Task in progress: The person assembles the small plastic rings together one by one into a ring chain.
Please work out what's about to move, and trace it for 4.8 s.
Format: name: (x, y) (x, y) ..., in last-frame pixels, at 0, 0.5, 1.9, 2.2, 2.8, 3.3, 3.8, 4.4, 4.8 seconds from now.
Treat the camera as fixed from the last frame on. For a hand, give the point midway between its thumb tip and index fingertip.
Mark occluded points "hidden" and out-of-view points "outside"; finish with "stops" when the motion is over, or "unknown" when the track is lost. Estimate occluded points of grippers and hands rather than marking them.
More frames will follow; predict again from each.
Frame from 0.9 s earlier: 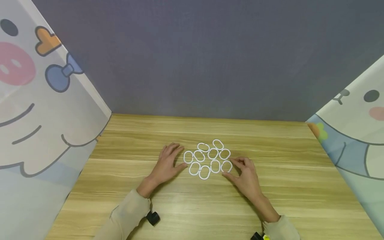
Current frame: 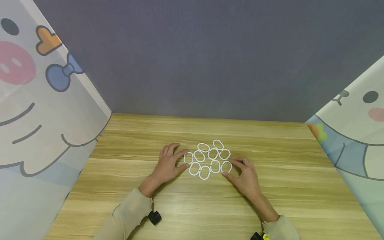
white plastic ring: (188, 158) (188, 158) (192, 153) (192, 153) (197, 155) (199, 156) (200, 157) stops
white plastic ring: (226, 167) (227, 167) (223, 161) (220, 159) (212, 160) stops
left hand: (187, 160) (187, 161) (191, 156) (191, 156) (196, 158) (197, 160) (198, 161) (200, 163) (201, 163)
right hand: (227, 171) (227, 169) (223, 164) (220, 162) (212, 163) (209, 163) (209, 163) (208, 163) (212, 160)

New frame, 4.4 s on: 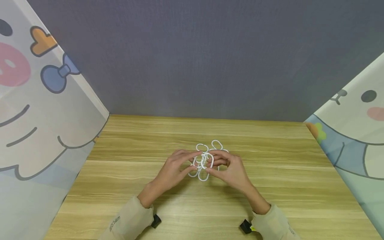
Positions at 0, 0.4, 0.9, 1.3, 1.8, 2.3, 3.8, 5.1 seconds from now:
white plastic ring: (199, 161) (199, 161) (200, 162) (199, 162) (199, 163) (198, 163) (191, 169) (187, 163)
white plastic ring: (207, 161) (209, 159) (211, 158) (211, 159) (211, 158) (207, 158) (201, 161) (197, 158)
left hand: (199, 164) (199, 164) (200, 164) (197, 163) (194, 170) (196, 170) (194, 164) (190, 159)
right hand: (207, 164) (210, 161) (214, 156) (216, 157) (215, 156) (214, 158) (208, 165) (216, 163)

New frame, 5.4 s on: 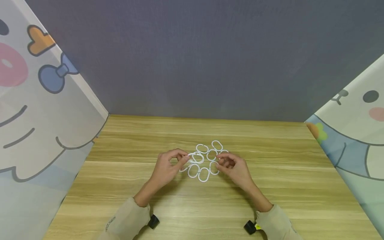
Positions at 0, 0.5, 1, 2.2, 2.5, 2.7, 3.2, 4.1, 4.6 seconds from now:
white plastic ring: (214, 168) (214, 168) (214, 168) (215, 168) (215, 165) (215, 162) (214, 160) (207, 160) (206, 161)
right hand: (217, 165) (215, 170) (215, 172) (214, 172) (215, 168) (216, 165) (215, 164) (208, 163) (206, 165)

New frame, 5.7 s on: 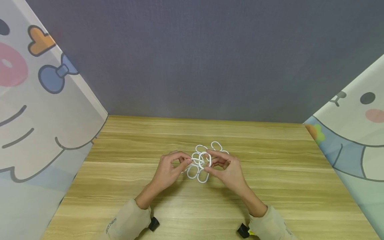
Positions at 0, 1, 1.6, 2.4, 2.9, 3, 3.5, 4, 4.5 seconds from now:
white plastic ring: (187, 167) (185, 166) (184, 169) (182, 184) (182, 191) stops
white plastic ring: (197, 163) (197, 162) (196, 166) (193, 182) (193, 187) (193, 187) (193, 187) (195, 189) (197, 189)
white plastic ring: (205, 160) (210, 160) (208, 163) (204, 178) (201, 181) (201, 181) (200, 181) stops
left hand: (191, 163) (191, 164) (190, 167) (183, 181) (178, 185) (180, 183) (193, 179) (193, 186) (191, 187)
right hand: (206, 163) (215, 158) (214, 164) (209, 180) (206, 184) (206, 184) (206, 184) (205, 185) (207, 177)

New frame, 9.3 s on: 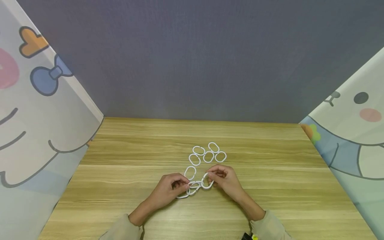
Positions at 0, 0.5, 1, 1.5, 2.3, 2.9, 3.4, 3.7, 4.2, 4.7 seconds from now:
white plastic ring: (192, 190) (190, 193) (187, 193) stops
white plastic ring: (196, 185) (200, 189) (199, 191) (198, 191) (195, 192) stops
white plastic ring: (207, 181) (210, 181) (204, 185) (200, 187) stops
white plastic ring: (190, 173) (190, 173) (190, 173) (190, 173) (190, 173) (190, 173) (190, 173) (190, 173) (198, 173) (203, 171)
right hand: (207, 178) (211, 180) (207, 185) (205, 188) (205, 190) (206, 180) (198, 173) (197, 175) (201, 180) (207, 177)

